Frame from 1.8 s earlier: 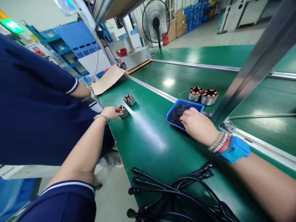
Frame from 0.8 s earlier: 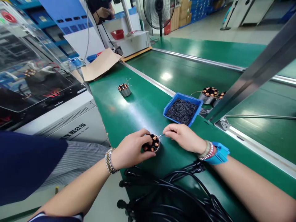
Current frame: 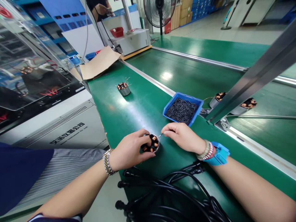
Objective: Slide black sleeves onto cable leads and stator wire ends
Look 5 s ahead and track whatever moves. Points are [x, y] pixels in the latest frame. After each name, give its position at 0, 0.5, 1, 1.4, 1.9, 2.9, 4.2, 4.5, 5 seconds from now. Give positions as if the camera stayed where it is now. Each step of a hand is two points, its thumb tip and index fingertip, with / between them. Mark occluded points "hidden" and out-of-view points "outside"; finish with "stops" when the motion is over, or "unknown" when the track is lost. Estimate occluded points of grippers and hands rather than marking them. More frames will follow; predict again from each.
right hand: [165, 132]/[161, 135] [164, 132]/[161, 136] [162, 135]/[161, 137] [158, 134]/[161, 142] [161, 136]/[160, 134] [159, 137]/[161, 139] [159, 133]/[161, 139] [160, 136]/[161, 140] [160, 136]/[159, 141]

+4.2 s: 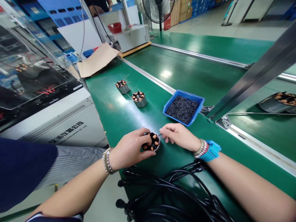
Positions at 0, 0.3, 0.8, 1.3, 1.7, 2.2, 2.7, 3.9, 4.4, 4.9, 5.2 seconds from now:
copper-wound motor stator: [152, 142] [152, 142] [151, 142] [154, 147] [165, 169] stops
copper-wound motor stator: [139, 99] [139, 99] [139, 99] [139, 99] [139, 99] [147, 124] [152, 138] stops
left hand: [155, 153]/[149, 148] [155, 152]/[150, 148] [155, 152]/[149, 148] [159, 160]/[154, 152] [135, 100]/[140, 96] [149, 134]/[148, 124] [157, 148]/[154, 129] [157, 147]/[154, 129] stops
right hand: [159, 132]/[161, 138] [160, 134]/[161, 139] [160, 134]/[160, 140] [170, 133]/[167, 136] [181, 112]/[180, 116] [183, 111]/[182, 113] [164, 128]/[163, 128] [162, 130]/[162, 130] [160, 130]/[159, 133] [157, 128]/[161, 135] [159, 127]/[159, 131]

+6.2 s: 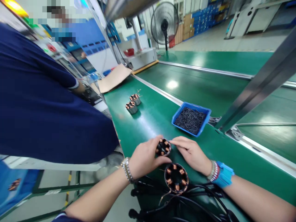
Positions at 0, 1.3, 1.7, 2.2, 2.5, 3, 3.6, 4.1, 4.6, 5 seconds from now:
copper-wound motor stator: [176, 178] [233, 99] [272, 115] stops
copper-wound motor stator: [163, 148] [223, 96] [229, 105] stops
copper-wound motor stator: [132, 107] [132, 107] [132, 107] [152, 132] [158, 148] [161, 149] stops
left hand: [171, 162]/[166, 140] [209, 91]/[199, 91] [139, 103]/[132, 105] [155, 138]/[147, 134] [159, 157]/[158, 152] [160, 159]/[160, 156] stops
right hand: [177, 145]/[168, 144] [173, 146]/[170, 146] [187, 121]/[185, 126] [193, 118]/[191, 121] [195, 119]/[193, 120] [181, 129]/[178, 129] [169, 137]/[169, 135] [169, 137]/[169, 136] [167, 140]/[167, 141] [166, 138]/[169, 142]

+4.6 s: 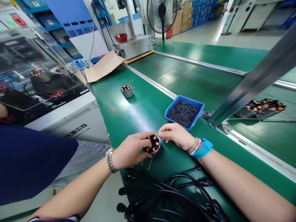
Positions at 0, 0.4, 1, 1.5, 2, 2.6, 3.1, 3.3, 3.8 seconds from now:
copper-wound motor stator: [127, 91] [127, 91] [127, 91] [127, 91] [127, 91] [127, 91] [140, 104] [146, 111] [156, 147]
copper-wound motor stator: [153, 145] [152, 144] [153, 144] [153, 145] [154, 145] [173, 165] stops
left hand: [152, 154]/[151, 151] [152, 155]/[151, 151] [153, 154]/[152, 152] [153, 155]/[152, 153] [152, 154]/[153, 152] [146, 107]/[148, 102] unknown
right hand: [159, 135]/[159, 136] [158, 133]/[160, 137] [159, 134]/[159, 137] [156, 134]/[159, 139] [165, 145]/[159, 147] [177, 117]/[177, 121] [180, 114]/[177, 116] [178, 118]/[175, 120] [172, 137]/[172, 137]

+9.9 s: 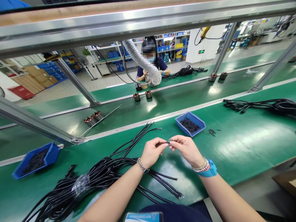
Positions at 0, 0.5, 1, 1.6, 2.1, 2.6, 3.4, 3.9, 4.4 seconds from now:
small black sleeve: hidden hidden hidden hidden [176, 135] [173, 143] [174, 137] [176, 140] [173, 143]
right hand: [170, 142]/[169, 142] [176, 140]/[174, 134] [176, 140]/[170, 132] [189, 124]/[187, 126] [175, 137]/[176, 136] [168, 148]/[169, 149] [176, 137]/[175, 138] [178, 138]/[177, 141] [174, 144]/[174, 146]

